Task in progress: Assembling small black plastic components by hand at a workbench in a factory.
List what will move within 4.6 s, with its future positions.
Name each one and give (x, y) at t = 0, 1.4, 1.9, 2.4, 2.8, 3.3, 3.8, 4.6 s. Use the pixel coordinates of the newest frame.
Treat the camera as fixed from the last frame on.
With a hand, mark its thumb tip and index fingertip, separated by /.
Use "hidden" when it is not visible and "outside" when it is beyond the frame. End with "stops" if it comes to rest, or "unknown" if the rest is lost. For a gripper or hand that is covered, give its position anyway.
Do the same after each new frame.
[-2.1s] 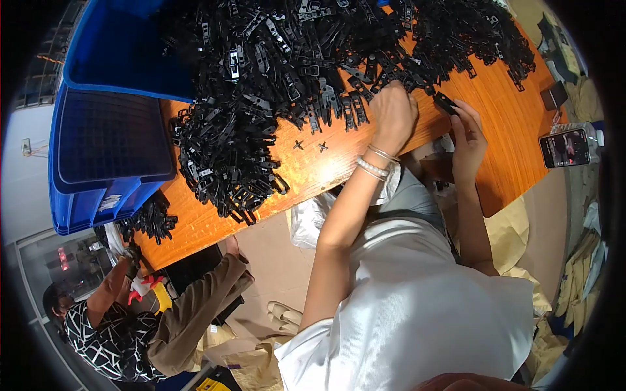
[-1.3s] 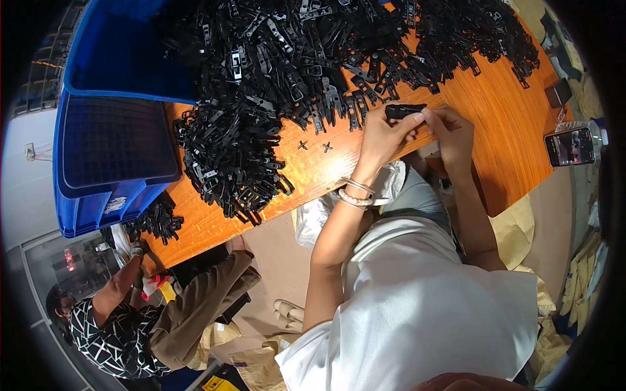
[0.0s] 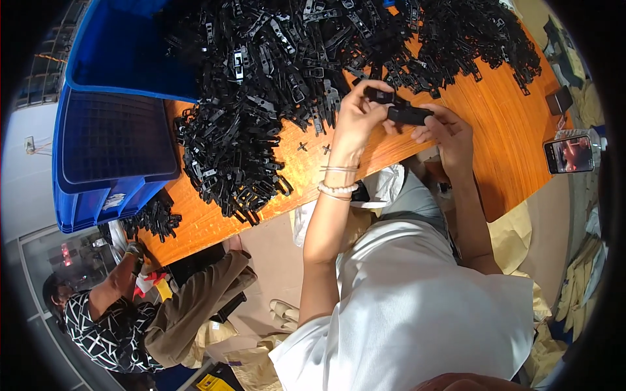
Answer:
black plastic buckle frame with insert: (415, 116) (374, 160) hidden hidden hidden hidden hidden hidden
black plastic lever piece: (401, 114) (367, 164) hidden hidden hidden hidden hidden hidden
black plastic base strip: (381, 96) (369, 156) hidden hidden hidden hidden hidden hidden
black plastic loop frame: hidden hidden hidden hidden (293, 118) (344, 131) (369, 143) (431, 114)
small black plastic insert: hidden hidden hidden hidden hidden (403, 113) (376, 139) (430, 113)
left hand: (387, 108)/(388, 83) (346, 161)/(345, 146) (240, 137)/(240, 131) (266, 122)/(265, 117) (289, 119)/(287, 106) (355, 139)/(345, 125) (377, 153)/(370, 133) (377, 88)/(369, 85)
right hand: (430, 117)/(421, 105) (381, 166)/(373, 149) (370, 189)/(363, 179) (379, 178)/(372, 171) (404, 99)/(405, 93) (410, 107)/(412, 100) (394, 148)/(388, 143) (441, 123)/(438, 117)

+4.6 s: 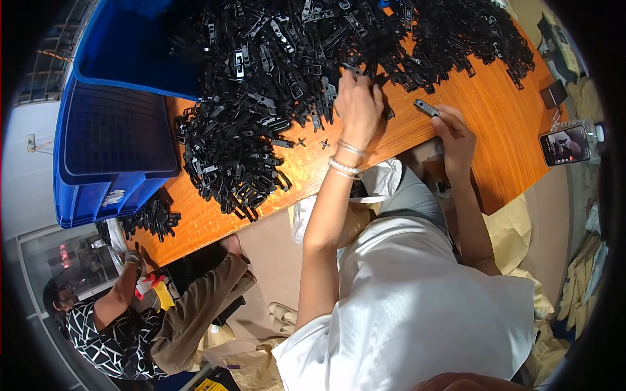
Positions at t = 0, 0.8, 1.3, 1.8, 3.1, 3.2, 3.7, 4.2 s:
black plastic loop frame: (426, 109) (402, 113) (406, 113) (413, 112) (381, 141) (376, 148) hidden hidden
black plastic lever piece: hidden (390, 112) (391, 109) (402, 106) (371, 147) (365, 154) hidden hidden
black plastic base strip: hidden hidden hidden (357, 19) (376, 135) (372, 144) hidden hidden
black plastic loop frame: (283, 143) (283, 143) (283, 143) (283, 143) (283, 143) (283, 143) (289, 140) (357, 151)
small black plastic insert: (388, 112) (388, 112) (388, 112) (388, 112) (388, 112) (388, 112) (388, 112) (370, 134)
left hand: (373, 85)/(366, 82) (381, 99)/(387, 125) (409, 102)/(410, 119) (370, 37)/(366, 33) (386, 149)/(381, 127) (374, 153)/(370, 131) (294, 146)/(289, 142) (348, 130)/(361, 135)
right hand: (437, 117)/(434, 112) (410, 115)/(408, 116) (417, 114)/(413, 108) (424, 115)/(419, 112) (397, 132)/(388, 118) (392, 140)/(382, 127) (385, 144)/(382, 135) (387, 135)/(382, 121)

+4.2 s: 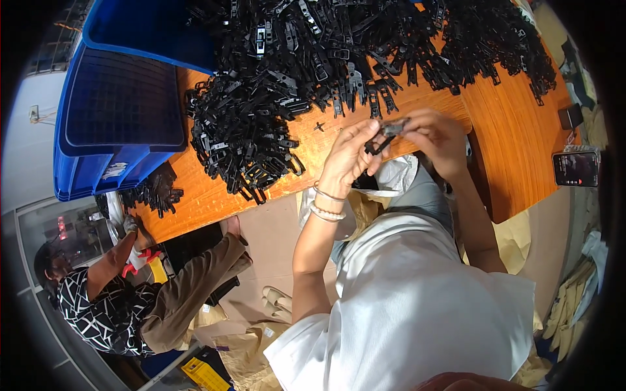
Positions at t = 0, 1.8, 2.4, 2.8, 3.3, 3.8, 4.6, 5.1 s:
black plastic loop frame: (379, 143) (406, 127) (421, 121) (425, 107) (408, 118) (413, 123) (438, 122) (469, 103)
small black plastic insert: (394, 127) (409, 123) (419, 119) (423, 105) hidden hidden hidden hidden
black plastic lever piece: hidden hidden hidden (369, 94) (390, 117) (396, 120) (424, 120) (459, 105)
black plastic base strip: hidden hidden hidden hidden hidden hidden (425, 19) (436, 77)
left hand: (371, 120)/(384, 127) (409, 134)/(409, 120) (372, 105)/(367, 106) (373, 106)/(366, 104) (391, 126)/(395, 122) (413, 128)/(412, 127) (425, 28)/(415, 27) (421, 77)/(423, 78)
right hand: (410, 130)/(407, 115) (426, 134)/(425, 124) (434, 132)/(432, 126) (434, 122)/(432, 115) (421, 116)/(414, 121) (422, 128)/(422, 121) (448, 124)/(443, 123) (476, 104)/(464, 93)

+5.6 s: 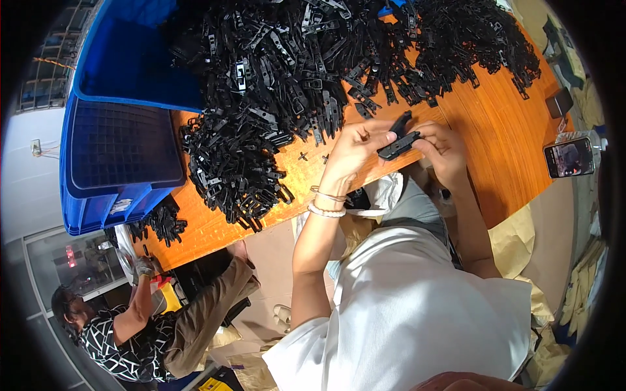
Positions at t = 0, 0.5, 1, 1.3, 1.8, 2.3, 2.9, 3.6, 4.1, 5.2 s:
black plastic loop frame: (404, 145) (401, 150) (390, 167) hidden hidden hidden hidden hidden hidden hidden
black plastic lever piece: (393, 150) (389, 154) (382, 171) hidden hidden hidden hidden hidden hidden hidden
black plastic base strip: (400, 124) (390, 139) (385, 163) hidden hidden hidden hidden hidden hidden hidden
left hand: (393, 133)/(396, 119) (396, 164)/(386, 138) (389, 183)/(386, 164) (315, 161)/(311, 157) (336, 163)/(336, 154) (371, 193)/(373, 181) (357, 190)/(361, 185) (333, 187)/(333, 182) (294, 164)/(286, 150) (306, 162)/(293, 156)
right hand: (416, 144)/(414, 139) (413, 149)/(411, 120) (406, 162)/(398, 151) (381, 188)/(374, 179) (368, 187)/(358, 193) (377, 177)/(369, 178) (452, 210)/(451, 207) (429, 193)/(426, 195) (398, 122)/(394, 118) (408, 119)/(404, 114)

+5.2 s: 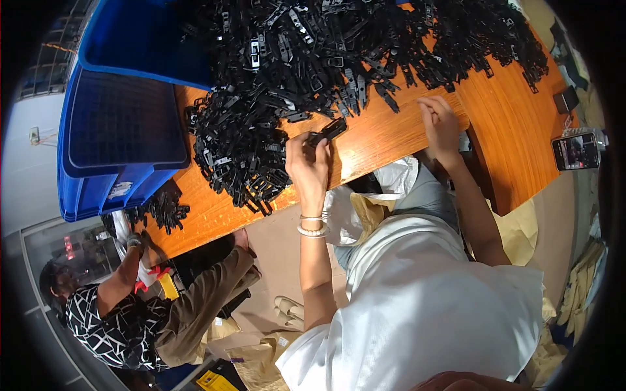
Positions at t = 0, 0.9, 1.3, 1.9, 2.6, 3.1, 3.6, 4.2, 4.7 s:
black plastic loop frame: (314, 140) (378, 135) (391, 148) (392, 157) (422, 118) (408, 125) (424, 118) (431, 119) (422, 111)
small black plastic insert: hidden (415, 98) (397, 142) (393, 155) hidden hidden hidden hidden hidden
black plastic lever piece: (386, 99) (386, 99) (386, 99) (386, 99) (392, 109) (393, 125) (409, 114) (419, 115) (411, 114)
black plastic base strip: hidden hidden hidden hidden hidden hidden hidden (382, 21) (408, 93)
left hand: (321, 142)/(308, 136) (370, 135)/(378, 126) (379, 136)/(396, 147) (387, 140)/(402, 147) (390, 117)/(391, 118) (409, 132)/(411, 131) (425, 112)/(426, 126) (380, 32)/(374, 33) (399, 92)/(402, 86)
right hand: (425, 103)/(421, 98) (424, 106)/(425, 99) (408, 151)/(408, 143) (414, 160)/(410, 151) (440, 118)/(434, 119) (421, 128)/(420, 132) (434, 120)/(430, 114) (440, 121)/(438, 110) (431, 114)/(431, 101)

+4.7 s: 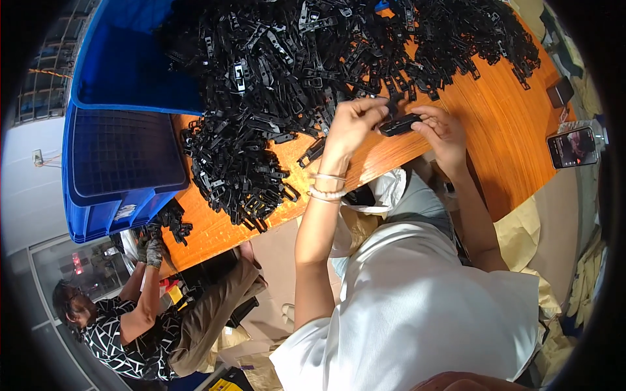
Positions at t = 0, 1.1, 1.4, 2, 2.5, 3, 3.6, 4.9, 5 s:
black plastic loop frame: (405, 123) (381, 178) hidden hidden hidden hidden hidden hidden hidden
black plastic lever piece: (392, 128) (373, 186) hidden hidden hidden hidden hidden hidden hidden
black plastic base strip: (390, 106) (376, 176) hidden hidden hidden hidden hidden hidden hidden
black plastic loop frame: (316, 149) (316, 149) (316, 145) (309, 134) (339, 142) (361, 170) (372, 168) (456, 111) (449, 113)
small black plastic insert: hidden hidden hidden (414, 93) (390, 118) (370, 157) (378, 162) hidden hidden
left hand: (381, 106)/(383, 99) (360, 162)/(355, 154) (318, 155)/(314, 150) (316, 136)/(305, 134) (345, 150)/(336, 142) (351, 152)/(367, 144) (366, 149)/(384, 155) (410, 82)/(405, 75) (410, 90)/(409, 87)
right hand: (415, 126)/(414, 112) (393, 175)/(386, 166) (385, 182)/(380, 174) (419, 97)/(419, 84) (407, 124)/(404, 117) (393, 163)/(382, 159) (398, 167)/(388, 159) (460, 119)/(454, 110) (459, 119)/(453, 111)

